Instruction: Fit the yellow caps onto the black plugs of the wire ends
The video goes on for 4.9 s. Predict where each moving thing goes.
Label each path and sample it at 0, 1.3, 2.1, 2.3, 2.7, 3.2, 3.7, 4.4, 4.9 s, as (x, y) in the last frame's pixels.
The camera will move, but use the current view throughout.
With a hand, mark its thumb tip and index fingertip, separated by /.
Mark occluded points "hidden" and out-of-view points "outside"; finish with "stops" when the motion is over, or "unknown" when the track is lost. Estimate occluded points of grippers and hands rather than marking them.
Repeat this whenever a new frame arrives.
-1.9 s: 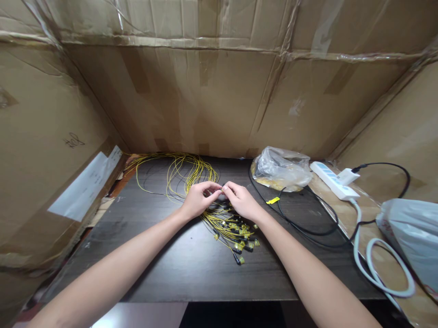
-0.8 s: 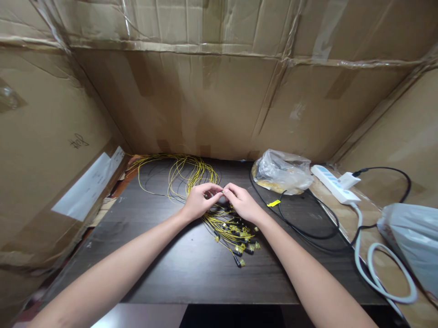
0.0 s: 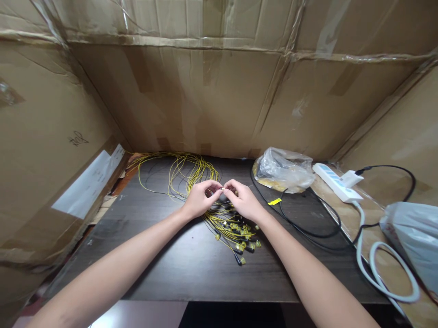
left hand: (223, 191)/(223, 190) (223, 191)/(224, 190) (223, 191)/(224, 189) (223, 190)/(224, 189) (223, 190)/(224, 189) (223, 191)/(224, 190) (223, 191)/(225, 191) (257, 216)/(260, 209) outside

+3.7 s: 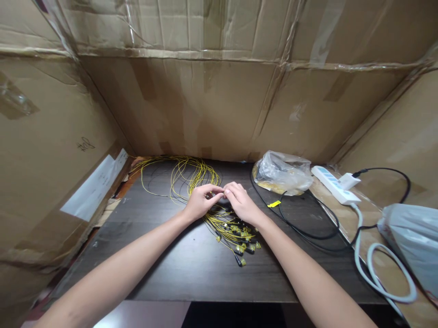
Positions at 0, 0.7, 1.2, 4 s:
left hand: (223, 194)/(225, 193) (257, 218)/(259, 211) outside (345, 278)/(357, 281)
right hand: (225, 190)/(223, 199) (221, 192)/(222, 195) (219, 192)/(221, 194) (241, 187)/(232, 180)

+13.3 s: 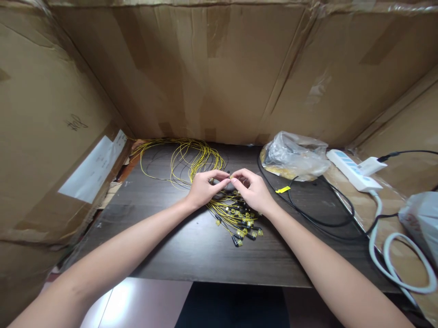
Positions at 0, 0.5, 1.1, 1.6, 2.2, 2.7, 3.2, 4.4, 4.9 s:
right hand: (232, 179)/(231, 181) (232, 180)/(230, 180) (233, 177)/(233, 189) (232, 179)/(231, 186) (232, 181)/(231, 181) (232, 177)/(232, 188) (231, 180)/(230, 183) (233, 178)/(233, 190) (232, 179)/(234, 190)

